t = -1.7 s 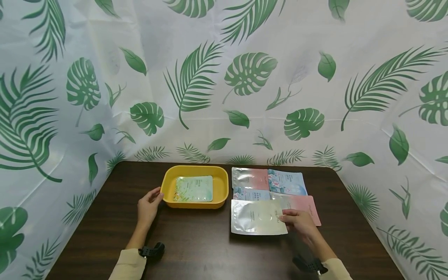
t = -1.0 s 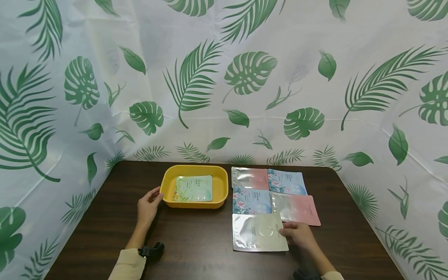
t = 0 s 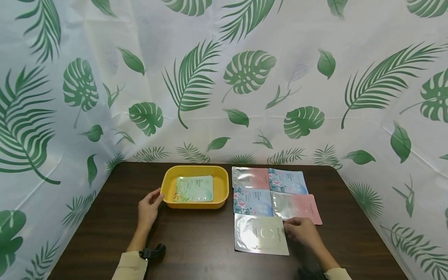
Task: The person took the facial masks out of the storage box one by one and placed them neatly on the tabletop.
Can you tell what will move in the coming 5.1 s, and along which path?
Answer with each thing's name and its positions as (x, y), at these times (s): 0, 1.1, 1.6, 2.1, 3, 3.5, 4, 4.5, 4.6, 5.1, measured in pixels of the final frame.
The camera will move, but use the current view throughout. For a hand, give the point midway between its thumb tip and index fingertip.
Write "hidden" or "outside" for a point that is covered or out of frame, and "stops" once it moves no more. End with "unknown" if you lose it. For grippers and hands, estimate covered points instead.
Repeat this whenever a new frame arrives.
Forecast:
right hand: (292, 225) (270, 192) (260, 180) (250, 174) (228, 171) (217, 176) (214, 184) stops

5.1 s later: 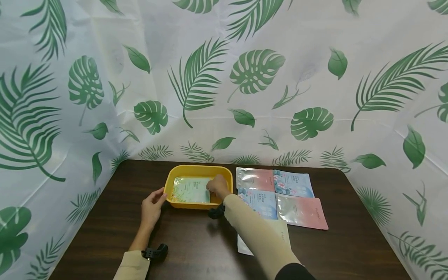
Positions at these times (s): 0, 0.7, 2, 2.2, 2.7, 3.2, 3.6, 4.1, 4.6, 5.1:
green floral facial mask packet: (191, 190) (192, 189) (192, 189) (192, 188) (196, 185) (200, 181) (204, 177) (212, 172) (221, 168) (242, 172)
right hand: (217, 187) (215, 190) (215, 187) (215, 185) (219, 181) (223, 176) (227, 172) (237, 168) (248, 165) (269, 170)

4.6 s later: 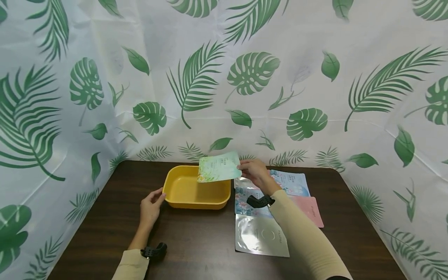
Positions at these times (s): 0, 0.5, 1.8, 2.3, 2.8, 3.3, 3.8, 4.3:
green floral facial mask packet: (219, 167) (240, 171) (297, 211) (305, 229) (308, 241) stops
right hand: (245, 164) (266, 170) (320, 213) (329, 229) (333, 240) (336, 245) (336, 242) unknown

